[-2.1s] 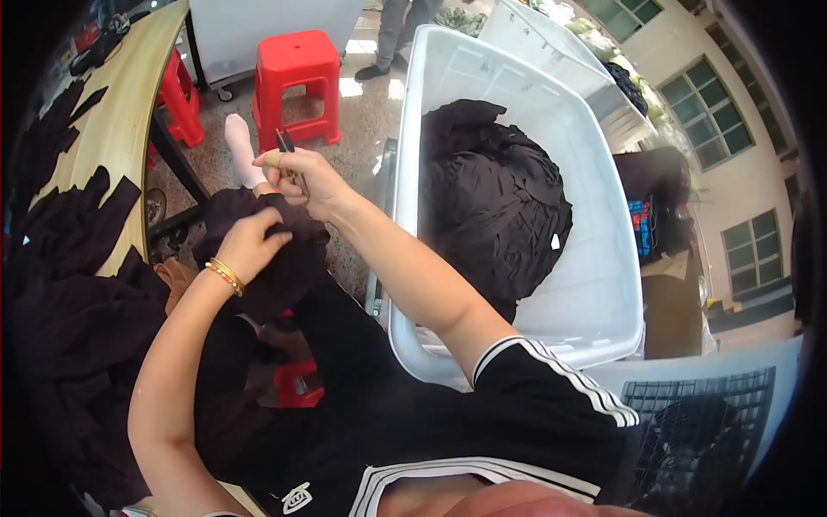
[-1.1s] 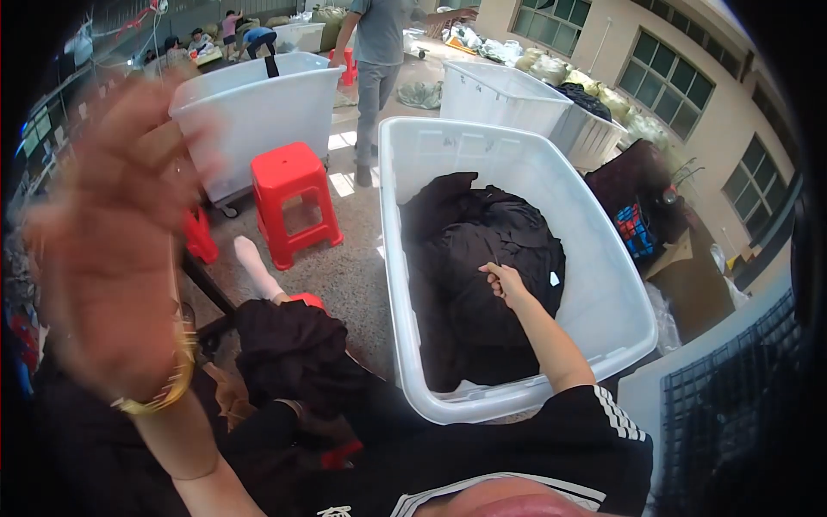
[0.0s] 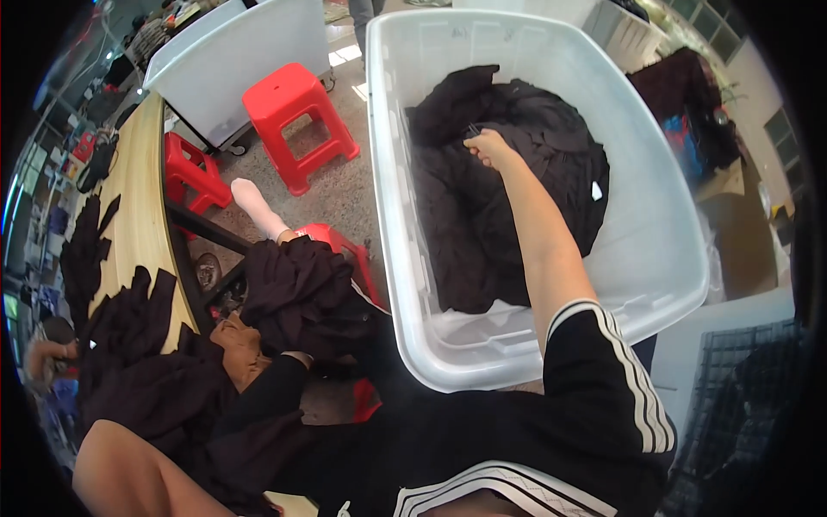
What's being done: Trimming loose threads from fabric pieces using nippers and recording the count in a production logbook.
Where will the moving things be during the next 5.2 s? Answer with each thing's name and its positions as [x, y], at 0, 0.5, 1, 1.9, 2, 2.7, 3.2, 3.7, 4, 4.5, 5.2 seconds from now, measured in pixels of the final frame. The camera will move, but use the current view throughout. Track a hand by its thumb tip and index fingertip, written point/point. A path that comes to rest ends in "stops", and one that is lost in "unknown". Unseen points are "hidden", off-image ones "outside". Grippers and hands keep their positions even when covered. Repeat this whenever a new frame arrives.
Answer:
thread nippers: [473, 134] [487, 124] [490, 122] [499, 150] [502, 156] [518, 217] [528, 220] [526, 222] [525, 222] [525, 223] [520, 177]
right hand: [462, 144]/[470, 142] [478, 132]/[495, 119] [490, 132]/[505, 125] [486, 149]/[496, 143] [492, 155]/[493, 151] [522, 203]/[510, 209] [536, 211]/[526, 213] [534, 211]/[525, 213] [534, 212]/[525, 213] [537, 208]/[528, 205] [536, 157]/[522, 143]

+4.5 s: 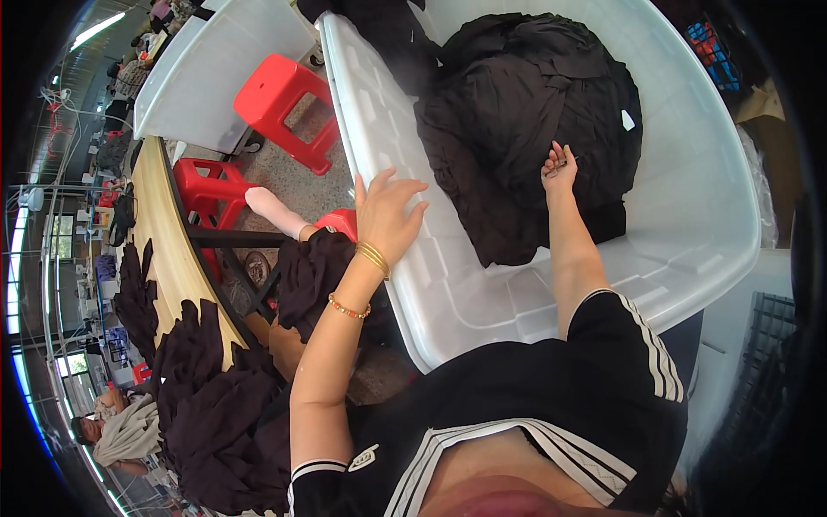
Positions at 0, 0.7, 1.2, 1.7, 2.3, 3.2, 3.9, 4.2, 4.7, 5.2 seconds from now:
thread nippers: [554, 164] [534, 117] [533, 107] [487, 90] hidden hidden [404, 324] [416, 326] [411, 313] [408, 301]
dark purple garment: [390, 34] [390, 34] [390, 34] [292, 84] [274, 175] [372, 291] [361, 306] [370, 312] [387, 315] [387, 302]
dark purple garment: hidden hidden hidden hidden hidden hidden [396, 103] [397, 160] [372, 158] [372, 158]
left hand: [422, 205]/[423, 188] [324, 140]/[313, 121] [227, 42]/[257, 48] [248, 106]/[246, 79] [220, 236]/[237, 219] [328, 345]/[324, 342] [264, 205]/[250, 158] [383, 160]/[342, 115] [318, 171]/[342, 177] [334, 177]/[343, 170]
right hand: [565, 145]/[554, 143] [549, 92]/[528, 79] [550, 82]/[526, 66] [504, 52]/[476, 38] [302, 224]/[291, 181] [360, 334]/[358, 330] [406, 329]/[393, 321] [420, 339]/[413, 329] [417, 330]/[409, 322] [411, 321]/[410, 313]

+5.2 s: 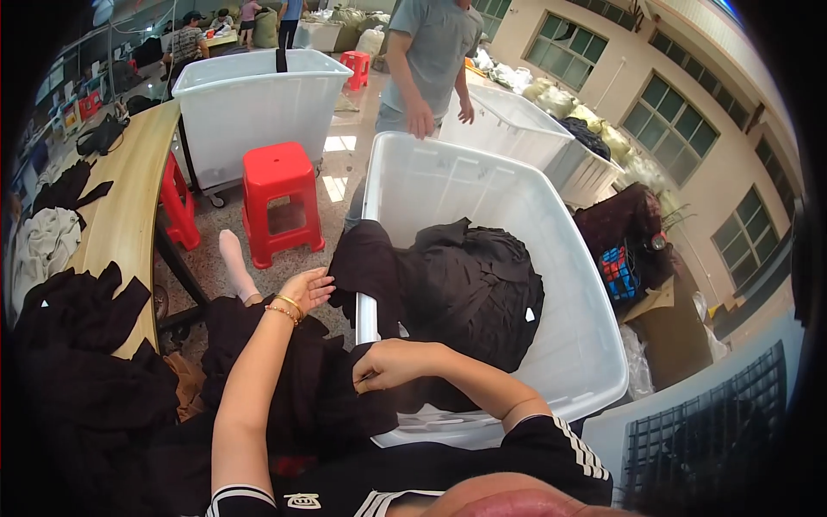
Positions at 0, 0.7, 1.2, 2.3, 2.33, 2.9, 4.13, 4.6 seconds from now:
dark purple garment: [320, 385] [283, 366] stops
dark purple garment: [368, 265] [350, 266] [336, 271] [344, 268] [345, 268] [351, 267] [371, 260] [351, 263]
left hand: [319, 270]/[325, 269] [53, 305]/[92, 263] [124, 493]/[141, 497] [67, 190]/[41, 175] [69, 195]/[37, 183] [83, 201]/[47, 197] [78, 197]/[58, 185] [91, 194]/[60, 177]
right hand: [364, 392]/[359, 388] [363, 280]/[372, 260] [352, 293]/[366, 262] [362, 283]/[370, 254] [362, 284]/[370, 254] [367, 284]/[375, 255] [356, 286]/[369, 258] [353, 288]/[364, 258]

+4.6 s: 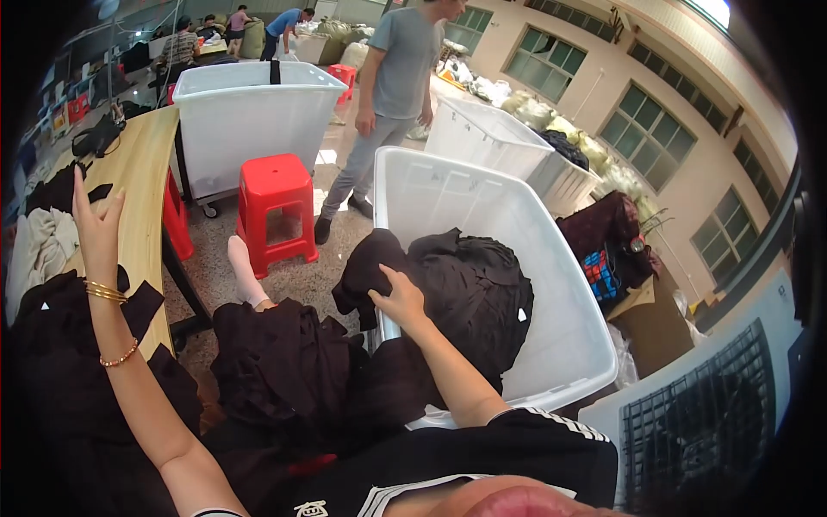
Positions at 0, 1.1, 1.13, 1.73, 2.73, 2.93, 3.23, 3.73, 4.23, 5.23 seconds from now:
thread nippers: hidden hidden hidden hidden hidden hidden hidden [410, 248] [452, 257] [507, 267]
dark purple garment: [372, 269] [371, 272] [367, 271] [369, 273] [371, 274] [371, 272] [367, 275] [367, 272] [386, 278] [396, 285]
left hand: [114, 187]/[79, 164] [123, 192]/[87, 167] [129, 190]/[94, 160] [175, 245]/[158, 220] [178, 248]/[159, 225] [180, 247]/[161, 226] [184, 249]/[165, 228] [225, 267]/[217, 242] [360, 329]/[357, 302] [415, 310]/[394, 283]
right hand: [373, 293]/[383, 265] [373, 294]/[383, 268] [376, 293]/[386, 266] [384, 286]/[389, 259] [385, 285]/[391, 260] [386, 284]/[392, 261] [384, 279]/[392, 266] [389, 253]/[395, 253] [438, 241]/[435, 240] [485, 252]/[471, 242]

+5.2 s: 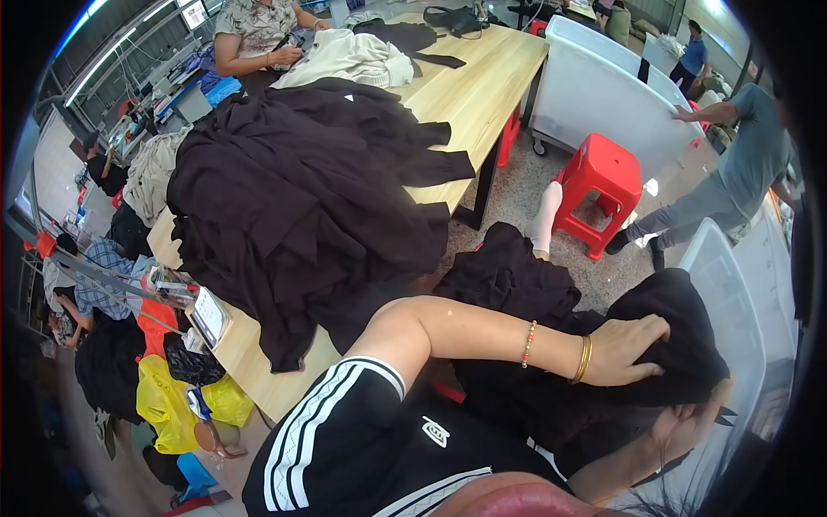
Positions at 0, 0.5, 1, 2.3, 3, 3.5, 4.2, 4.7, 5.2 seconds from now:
thread nippers: [721, 416] [736, 432] [724, 384] [549, 317] [595, 317] [632, 315] [629, 307] [601, 298] [569, 288]
dark purple garment: [659, 343] [659, 362] [583, 348] [504, 335] [528, 339] [554, 328] [550, 328] [553, 345] [560, 359]
left hand: [650, 376]/[660, 339] [672, 347]/[671, 339] [587, 305]/[596, 292] [473, 296]/[490, 271] [534, 293]/[563, 262] [529, 331]/[555, 295] [536, 328]/[553, 291] [508, 343]/[510, 331] [516, 309]/[508, 317]
right hand: [725, 387]/[724, 368] [737, 404]/[735, 373] [718, 354]/[704, 354] [534, 315]/[544, 308] [541, 321]/[555, 317] [611, 294]/[605, 287] [615, 290]/[611, 281] [569, 282]/[565, 272] [556, 284]/[549, 276]

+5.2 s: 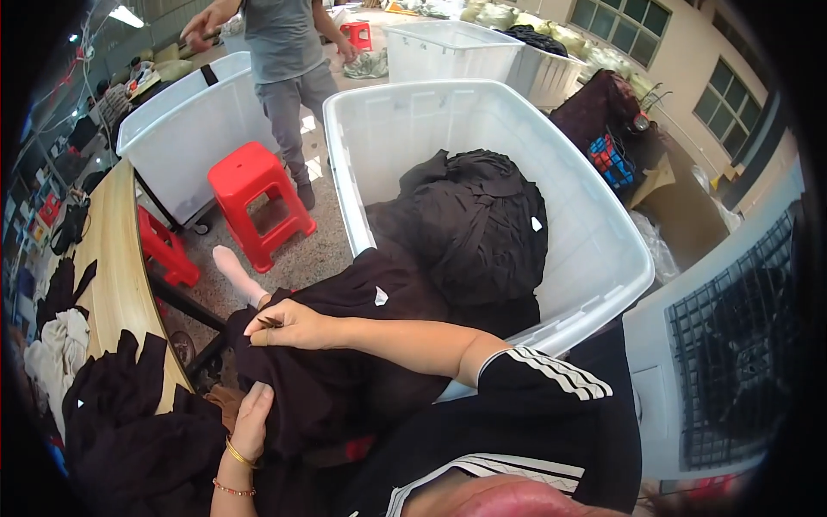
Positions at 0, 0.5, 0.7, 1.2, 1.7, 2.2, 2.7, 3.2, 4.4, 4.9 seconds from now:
thread nippers: [270, 322] [276, 317] [280, 306] [275, 301] [214, 380] outside outside stops
dark purple garment: [336, 355] [317, 361] [310, 362] [303, 376] [277, 398] [280, 510] [280, 510] hidden hidden hidden
left hand: [266, 387]/[273, 396] [271, 385]/[267, 388] [256, 379]/[252, 385] [265, 411]/[248, 387] [260, 475]/[251, 463] outside outside outside outside outside
right hand: [253, 343]/[246, 343] [259, 335]/[252, 334] [261, 327]/[258, 326] [275, 321]/[252, 305] [226, 361]/[206, 375] outside outside outside outside outside

